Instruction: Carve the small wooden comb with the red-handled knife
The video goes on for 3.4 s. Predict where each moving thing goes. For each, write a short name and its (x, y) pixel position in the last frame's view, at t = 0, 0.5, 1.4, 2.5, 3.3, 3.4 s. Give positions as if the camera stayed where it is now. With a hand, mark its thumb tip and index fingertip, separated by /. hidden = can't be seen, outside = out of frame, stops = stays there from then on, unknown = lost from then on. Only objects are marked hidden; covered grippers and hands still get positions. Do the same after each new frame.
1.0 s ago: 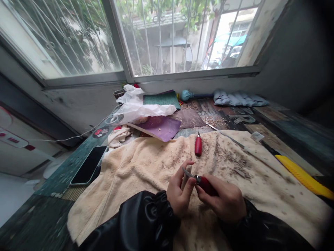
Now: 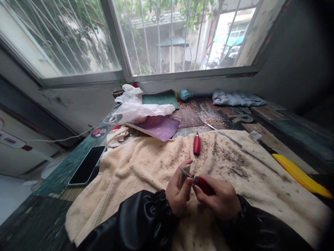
small wooden comb: (184, 177) (183, 179) (184, 179) (182, 186) (182, 189) (182, 189)
red-handled carving knife: (199, 182) (199, 184) (199, 184) (199, 195) (198, 200) (198, 201)
right hand: (194, 186)/(200, 189) (195, 188)/(199, 192) (194, 189)/(197, 192) (193, 202)/(198, 201) (194, 206)/(197, 205) (194, 206)/(196, 205)

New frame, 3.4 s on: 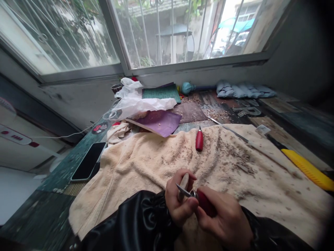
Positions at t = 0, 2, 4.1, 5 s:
right hand: (195, 205)/(198, 203) (195, 203)/(201, 208) (194, 206)/(203, 214) (194, 208)/(205, 216)

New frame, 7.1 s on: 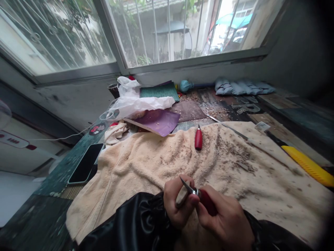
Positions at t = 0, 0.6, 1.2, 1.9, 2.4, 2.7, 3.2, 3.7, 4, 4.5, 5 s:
right hand: (194, 202)/(201, 207) (193, 206)/(201, 211) (194, 205)/(201, 208) (194, 197)/(199, 198) (194, 203)/(201, 207) (194, 200)/(201, 204) (193, 203)/(200, 208) (194, 200)/(202, 205) (195, 201)/(204, 206) (195, 202)/(204, 209) (197, 201)/(209, 209)

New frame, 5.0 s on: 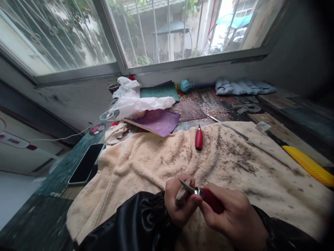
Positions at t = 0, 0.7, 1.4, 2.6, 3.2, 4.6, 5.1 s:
small wooden comb: (183, 192) (186, 195) (187, 198) (185, 198) (185, 197) (187, 194) (188, 196)
red-handled carving knife: (205, 195) (210, 200) (212, 200) (208, 201) (208, 199) (209, 209) (210, 205)
left hand: (200, 199)/(194, 195) (206, 205)/(195, 198) (204, 203)/(196, 199) (202, 206)/(194, 201) (202, 201)/(194, 198) (202, 219)/(194, 194) (203, 207)/(194, 196)
right hand: (198, 201)/(210, 210) (203, 209)/(222, 217) (206, 210)/(225, 218) (201, 209)/(220, 219) (201, 205)/(218, 214) (202, 215)/(221, 227) (203, 212)/(222, 224)

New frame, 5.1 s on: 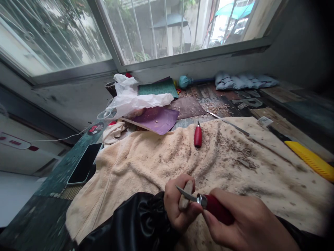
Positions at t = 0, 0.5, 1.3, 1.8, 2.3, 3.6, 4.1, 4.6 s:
red-handled carving knife: (209, 204) (206, 207) (207, 207) (208, 208) (209, 210) (210, 208) (210, 207) (213, 187)
left hand: (200, 208)/(192, 195) (201, 214)/(191, 194) (199, 213)/(191, 194) (202, 216)/(193, 195) (201, 217)/(193, 196) (206, 215)/(194, 200) (204, 212)/(192, 201) (203, 202)/(197, 191)
right hand: (201, 212)/(221, 224) (199, 214)/(218, 224) (199, 214)/(220, 227) (201, 214)/(220, 225) (203, 220)/(223, 229) (202, 215)/(221, 224) (203, 214)/(222, 223) (206, 192)/(216, 201)

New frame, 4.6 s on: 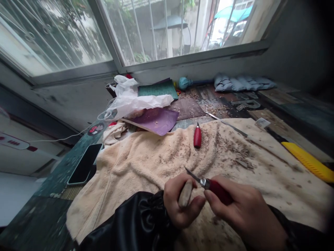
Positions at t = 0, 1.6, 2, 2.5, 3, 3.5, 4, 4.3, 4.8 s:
small wooden comb: (185, 194) (182, 157) (189, 169) (187, 162) (172, 158) (175, 157) (178, 165) (180, 167) (185, 167)
red-handled carving knife: (211, 187) hidden (214, 157) (219, 157) (212, 154) (209, 161) (206, 169) (202, 170) (198, 174)
left hand: (202, 201)/(196, 191) (179, 161)/(184, 152) (183, 169)/(186, 157) (189, 174)/(188, 161) (167, 152)/(174, 153) (176, 160)/(176, 154) (182, 166)/(180, 158) (184, 168)/(183, 163) (186, 171)/(188, 173)

